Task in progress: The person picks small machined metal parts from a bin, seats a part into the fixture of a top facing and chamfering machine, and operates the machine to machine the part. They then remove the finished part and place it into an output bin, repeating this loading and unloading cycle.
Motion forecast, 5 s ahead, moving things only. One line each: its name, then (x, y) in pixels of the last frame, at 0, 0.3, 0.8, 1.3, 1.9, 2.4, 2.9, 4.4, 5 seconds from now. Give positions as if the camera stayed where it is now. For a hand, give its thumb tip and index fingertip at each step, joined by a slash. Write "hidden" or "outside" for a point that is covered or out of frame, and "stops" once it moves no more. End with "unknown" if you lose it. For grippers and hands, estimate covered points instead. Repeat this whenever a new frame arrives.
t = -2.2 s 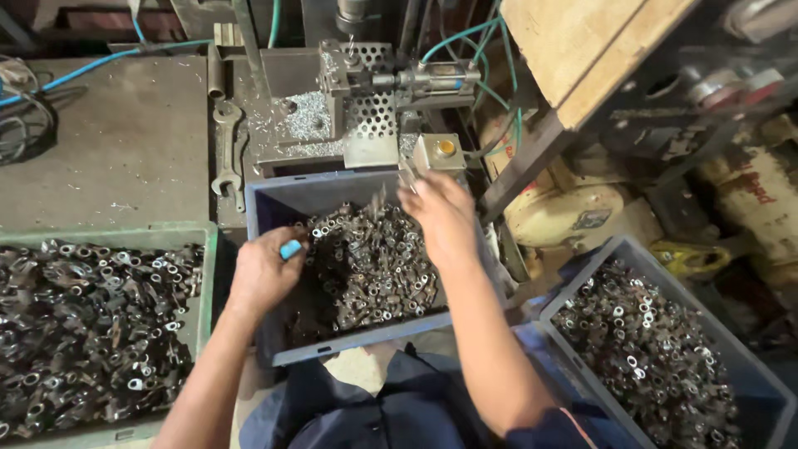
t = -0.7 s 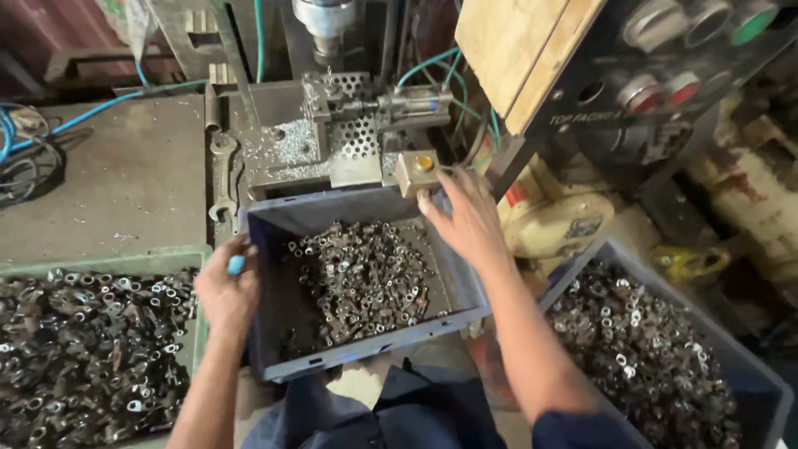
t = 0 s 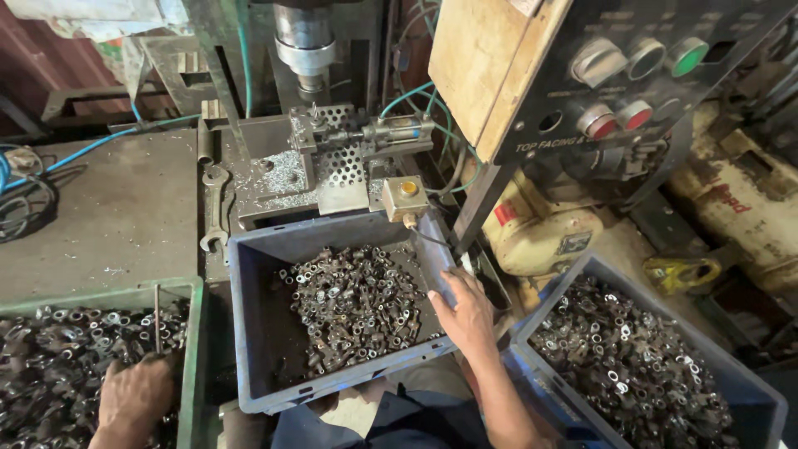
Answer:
blue-handled screwdriver: (157, 334) (155, 331) (126, 340) (287, 332) (306, 321) (283, 320) (286, 320) (312, 138) (292, 302)
small metal rocker arm: hidden hidden hidden (333, 352) (381, 344) (448, 283) (443, 283) (441, 282) (371, 198)
left hand: (161, 371)/(166, 374) (168, 363)/(166, 374) (161, 361)/(161, 364) (316, 368)/(315, 362) (320, 363)/(328, 336) (284, 380)/(274, 320) (285, 382)/(280, 318) (296, 153)/(285, 148) (289, 306)/(293, 290)
right hand: (433, 292)/(445, 272) (433, 293)/(445, 272) (435, 293)/(446, 273) (345, 349)/(328, 346) (394, 338)/(384, 328) (447, 298)/(451, 280) (448, 300)/(452, 285) (450, 297)/(451, 288) (384, 203)/(378, 196)

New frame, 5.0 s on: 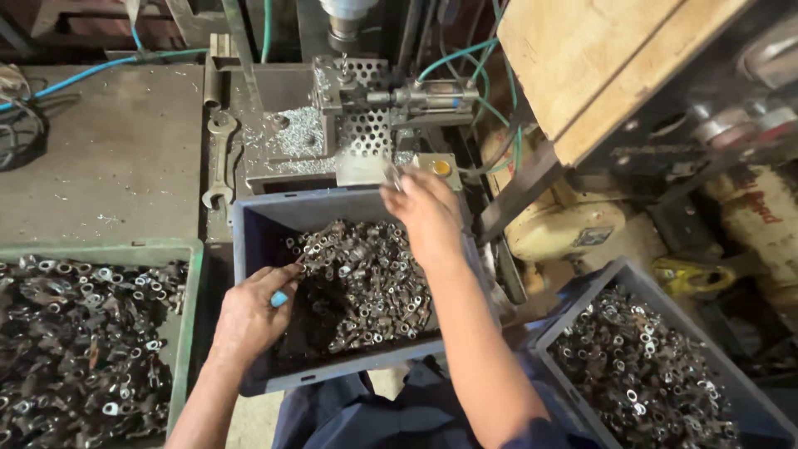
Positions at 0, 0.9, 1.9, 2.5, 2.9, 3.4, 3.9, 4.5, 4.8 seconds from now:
blue-handled screwdriver: (294, 282) (299, 277) (67, 292) (71, 309) (205, 329) (348, 301) (285, 293) (278, 292) (276, 294)
small metal rocker arm: (394, 177) (356, 98) stops
small metal rocker arm: hidden hidden hidden hidden (232, 306) (401, 303) (480, 260) (475, 266) (473, 260)
left hand: (291, 286)/(297, 268) (291, 297)/(300, 273) (96, 327)/(87, 332) (104, 340)/(95, 331) (244, 308)/(225, 305) (338, 353)/(347, 326) (292, 332)/(291, 317) (285, 324)/(285, 306) (281, 321)/(268, 294)
right hand: (407, 183)/(401, 174) (420, 175)/(437, 147) (441, 291)/(453, 270) (443, 291)/(453, 271) (391, 320)/(381, 303) (403, 294)/(400, 284) (480, 276)/(485, 260) (473, 279)/(480, 261) (473, 275)/(478, 261)

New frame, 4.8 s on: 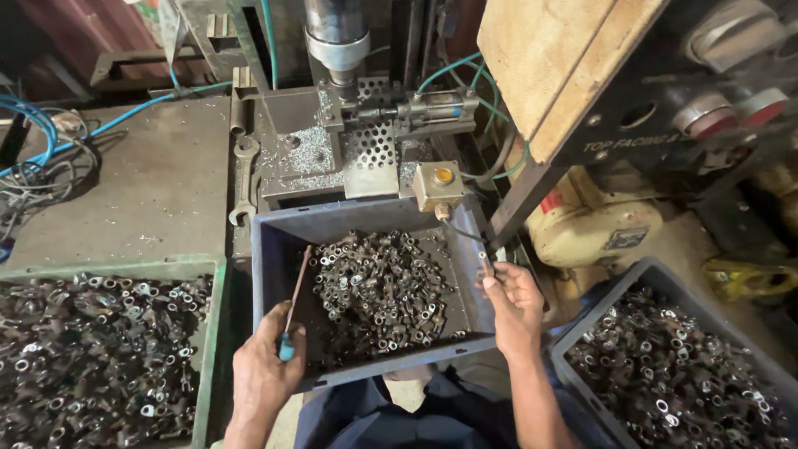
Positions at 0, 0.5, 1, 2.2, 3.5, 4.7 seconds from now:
blue-handled screwdriver: (294, 304) (283, 194) (348, 134) (306, 246) (308, 241) (174, 286)
small metal rocker arm: (485, 266) (476, 269) (474, 272) (411, 210) (359, 114) (359, 114)
left hand: (299, 330)/(287, 305) (304, 194)/(299, 180) (320, 135)/(314, 135) (306, 260)/(302, 247) (306, 259)/(305, 243) (183, 318)/(187, 308)
right hand: (488, 281)/(492, 267) (480, 283)/(482, 273) (479, 286)/(480, 275) (431, 213)/(424, 202) (397, 165)/(403, 140) (447, 302)/(456, 280)

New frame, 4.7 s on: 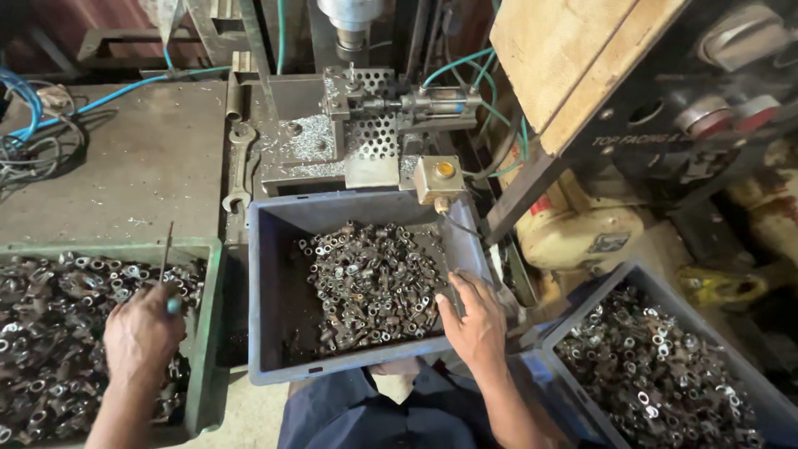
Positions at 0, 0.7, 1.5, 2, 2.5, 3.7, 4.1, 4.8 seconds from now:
blue-handled screwdriver: (165, 271) (185, 303) (209, 335) (357, 320) (298, 301) (296, 288) (304, 144) (289, 152)
small metal rocker arm: hidden hidden (231, 308) (372, 304) (492, 261) (480, 262) (472, 258) (469, 256)
left hand: (173, 303)/(176, 294) (178, 340)/(178, 348) (231, 309)/(235, 304) (364, 375)/(375, 329) (306, 349)/(312, 315) (294, 309)/(293, 283) (299, 152)/(298, 139) (291, 168)/(289, 156)
right hand: (442, 294)/(452, 273) (440, 298)/(449, 278) (379, 321)/(369, 306) (379, 298)/(372, 291) (500, 261)/(496, 252) (468, 271)/(479, 255) (467, 266)/(471, 256) (468, 267)/(470, 257)

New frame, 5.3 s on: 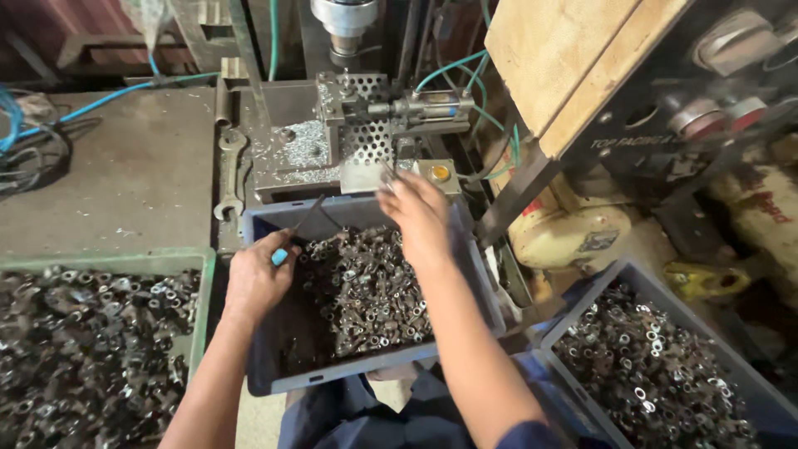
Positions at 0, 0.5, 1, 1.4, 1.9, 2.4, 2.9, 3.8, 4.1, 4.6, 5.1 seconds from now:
blue-handled screwdriver: (295, 232) (302, 232) (302, 233) (298, 229) (174, 258) (140, 288) (120, 292) (346, 296) (372, 303) (294, 304) (303, 309)
small metal rocker arm: (388, 178) (362, 121) (359, 110) stops
small metal rocker arm: hidden hidden hidden hidden hidden hidden hidden (371, 334) (389, 341) (473, 266) (470, 269)
left hand: (296, 248)/(291, 231) (298, 251)/(297, 234) (297, 252)/(297, 235) (294, 250)/(296, 236) (185, 289)/(183, 273) (150, 322)/(148, 330) (134, 331)/(138, 323) (359, 339)/(355, 328) (374, 349)/(373, 338) (305, 334)/(306, 323) (301, 330)/(297, 307)
right hand: (400, 187)/(395, 175) (375, 121)/(377, 121) (390, 162)/(396, 141) (435, 183)/(443, 172) (458, 290)/(469, 269) (452, 290)/(462, 272) (450, 289)/(457, 272) (379, 341)/(369, 327) (395, 346)/(383, 337) (482, 279)/(481, 268) (478, 282)/(480, 271)

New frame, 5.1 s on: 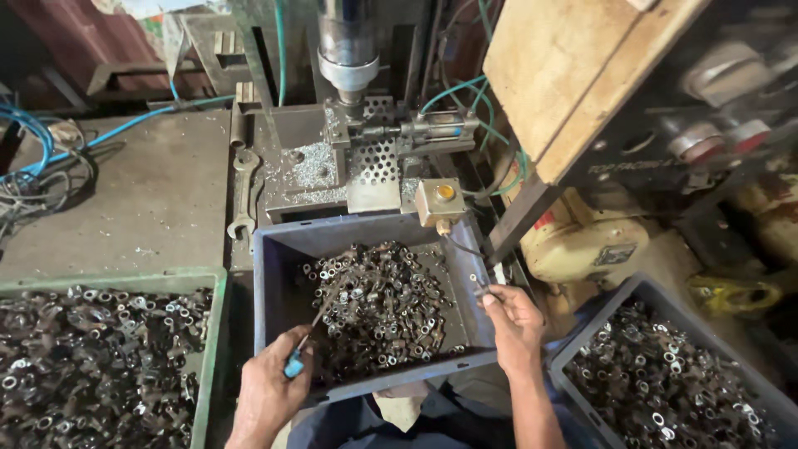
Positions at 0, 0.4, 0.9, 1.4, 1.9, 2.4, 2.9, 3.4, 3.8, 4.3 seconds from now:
blue-handled screwdriver: (312, 328) (302, 191) (355, 146) (358, 145) (304, 192) (315, 271) (317, 270) (315, 272) (273, 273) (187, 291)
small metal rocker arm: (479, 287) (474, 288) (472, 290) (472, 290) (473, 284) (388, 187) (372, 141) (366, 132) stops
left hand: (309, 349)/(305, 326) (305, 199)/(308, 179) (328, 140)/(323, 146) (330, 141)/(325, 145) (318, 205)/(324, 193) (311, 286)/(312, 270) (314, 287)/(315, 270) (316, 285)/(316, 267) (286, 270)/(280, 256) (187, 334)/(196, 325)
right hand: (487, 300)/(489, 289) (480, 300)/(482, 289) (478, 306)/(479, 294) (478, 305)/(478, 294) (480, 293)/(479, 285) (400, 185)/(398, 180) (385, 137)/(386, 136) (431, 190)/(435, 173) (436, 198)/(448, 187) (468, 300)/(480, 281)

